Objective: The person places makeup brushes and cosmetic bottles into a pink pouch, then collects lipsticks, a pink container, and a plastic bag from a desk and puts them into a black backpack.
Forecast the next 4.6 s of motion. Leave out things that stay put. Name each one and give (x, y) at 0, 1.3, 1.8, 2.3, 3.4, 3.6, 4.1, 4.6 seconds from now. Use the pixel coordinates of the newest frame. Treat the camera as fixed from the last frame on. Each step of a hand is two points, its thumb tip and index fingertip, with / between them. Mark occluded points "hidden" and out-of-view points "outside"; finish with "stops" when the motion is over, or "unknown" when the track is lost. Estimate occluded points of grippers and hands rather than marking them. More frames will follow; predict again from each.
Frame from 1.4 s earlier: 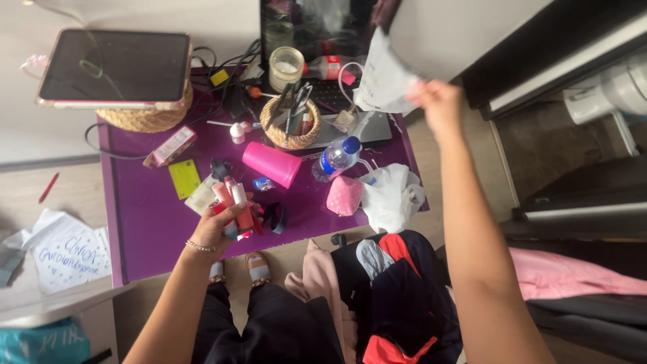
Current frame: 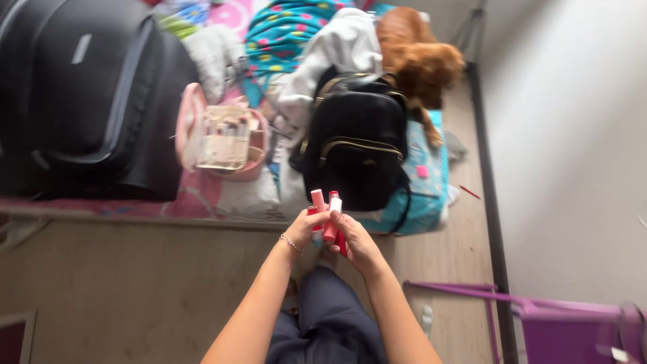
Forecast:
bunch of lipsticks: (327, 217) (267, 144) (226, 139) (222, 134) hidden hidden hidden hidden
red lip gloss tube: hidden (271, 140) (239, 141) (236, 138) (256, 135) (253, 150) (258, 142) (258, 142)
pink makeup pouch: (224, 140) (224, 140) (224, 140) (224, 140) (217, 115) (215, 114) (219, 134) (220, 148)
left hand: (329, 211)/(339, 209) (262, 147)/(254, 151) (227, 139)/(217, 139) (217, 140)/(206, 135) (175, 113)/(174, 114) (176, 109)/(174, 111) (175, 115)/(175, 117) (180, 140)/(177, 145)
right hand: (338, 211)/(324, 220) (258, 140)/(263, 139) (226, 145)/(233, 143) (222, 142)/(230, 138) (249, 134)/(251, 145) (245, 153)/(248, 163) (247, 141)/(255, 148) (251, 148)/(257, 151)

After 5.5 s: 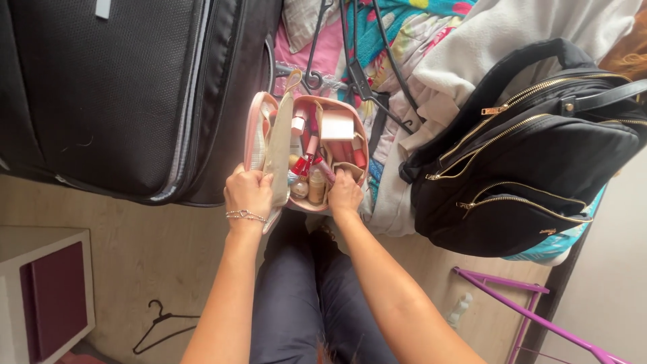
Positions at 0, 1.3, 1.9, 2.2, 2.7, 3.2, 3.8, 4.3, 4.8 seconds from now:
red lip gloss tube: (326, 169) (347, 156) (338, 155) (348, 163) (344, 166) (325, 171) (356, 161) (371, 161) (358, 103)
left hand: (271, 175)/(266, 179) (267, 175)/(263, 177) (268, 176)/(264, 178) (269, 176)/(265, 178) (271, 176)/(267, 178) (270, 175)/(266, 178) (276, 173)/(274, 172) (268, 169)/(271, 159) (279, 173)/(279, 167)
right hand: (337, 182)/(338, 176) (343, 168)/(350, 161) (333, 165)/(349, 149) (351, 183)/(355, 174) (339, 181)/(355, 171) (328, 183)/(331, 173) (345, 167)/(355, 164) (366, 180)/(370, 165) (365, 93)/(366, 84)

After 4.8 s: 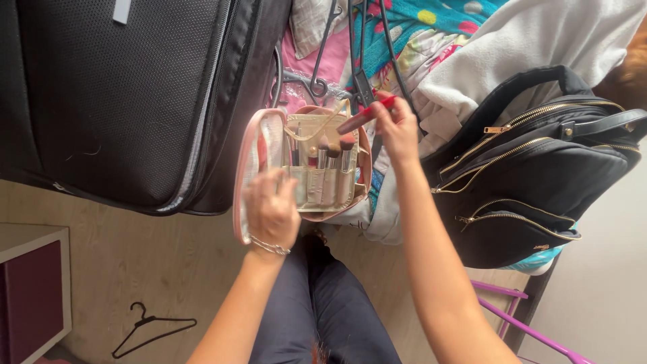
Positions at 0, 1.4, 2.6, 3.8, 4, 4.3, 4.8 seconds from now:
red lip gloss tube: (366, 115) hidden (283, 154) (283, 156) (283, 158) stops
pink makeup pouch: (313, 167) (303, 165) (302, 169) (304, 168) (304, 168) (300, 171) (292, 174)
left hand: (287, 185)/(288, 179) (276, 165)/(277, 168) (279, 187)/(271, 191) (287, 181)/(277, 188) (288, 180)/(278, 188) (289, 200)/(274, 200) (232, 229)/(227, 225)
right hand: (374, 107)/(375, 97) (283, 131)/(288, 108) (291, 135)/(285, 130) (281, 133)/(290, 135) (282, 135)/(292, 137) (280, 142)/(283, 138) (259, 147)/(261, 133)

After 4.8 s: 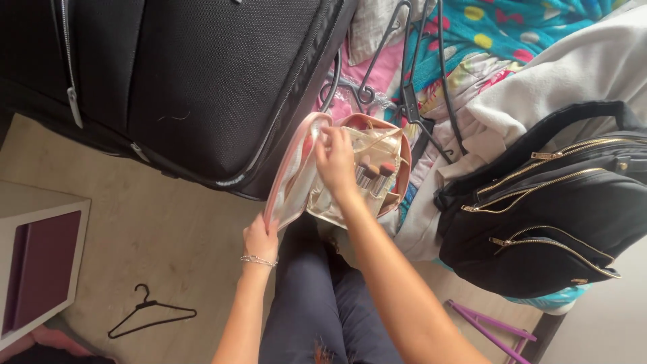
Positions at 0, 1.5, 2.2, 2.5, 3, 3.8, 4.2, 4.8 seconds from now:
pink makeup pouch: (344, 172) (356, 174) (360, 172) (361, 171) (365, 174) (374, 167) (366, 166) (403, 94)
left hand: (275, 219)/(269, 214) (290, 207)/(285, 197) (305, 195)/(291, 179) (302, 191)/(291, 186) (308, 190)/(300, 189) (321, 179)/(298, 167) (323, 163)/(298, 160) (382, 51)/(357, 41)
right hand: (318, 141)/(322, 128) (314, 121)/(316, 116) (371, 199)/(384, 201) (409, 138)/(424, 104) (383, 193)/(382, 183) (317, 167)/(325, 168) (398, 187)/(428, 185) (435, 131)/(431, 138)

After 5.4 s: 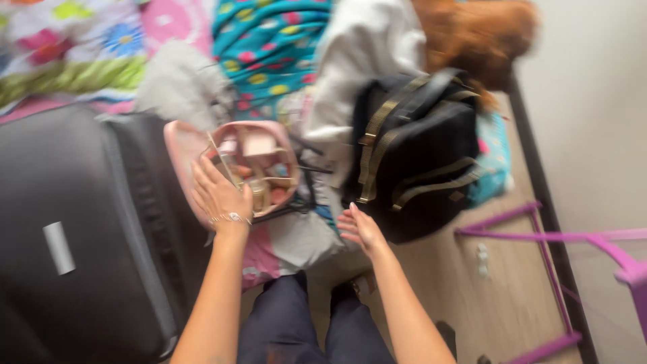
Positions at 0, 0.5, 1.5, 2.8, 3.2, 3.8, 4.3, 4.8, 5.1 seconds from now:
left hand: (248, 184)/(201, 157) (582, 359)/(582, 319) outside outside outside outside outside outside outside
right hand: (353, 205)/(343, 212) outside outside outside outside outside outside outside outside

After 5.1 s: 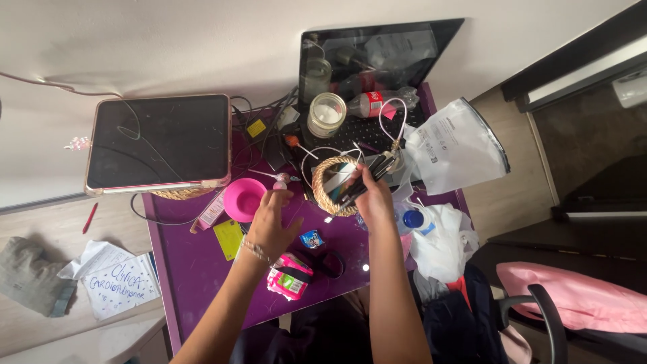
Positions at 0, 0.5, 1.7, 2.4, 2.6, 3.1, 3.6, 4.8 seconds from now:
translucent plastic zip bag: (457, 147) (457, 147) (457, 147) (457, 147) (457, 147) (457, 147) (468, 137) (461, 225)
small woven basket: (339, 186) (339, 186) (339, 186) (348, 180) (348, 180) (333, 180) (306, 208) (288, 253)
bunch of black makeup brushes and pencils: (368, 178) (355, 201) (280, 205) (344, 183) (358, 174) (331, 171) (308, 202) (292, 250)
left hand: (301, 219)/(290, 194) (331, 229)/(335, 231) (290, 224)/(287, 237) (334, 199)/(327, 191) (340, 190)/(338, 177) (316, 192)/(315, 175) (288, 218)/(288, 197) (388, 282)/(399, 241)
right hand: (365, 169)/(357, 168) (358, 189)/(350, 182) (359, 165)/(357, 159) (453, 198)/(431, 188) (420, 179)/(421, 164) (456, 137)/(488, 125) (499, 131)/(499, 133) (564, 203)/(564, 177)

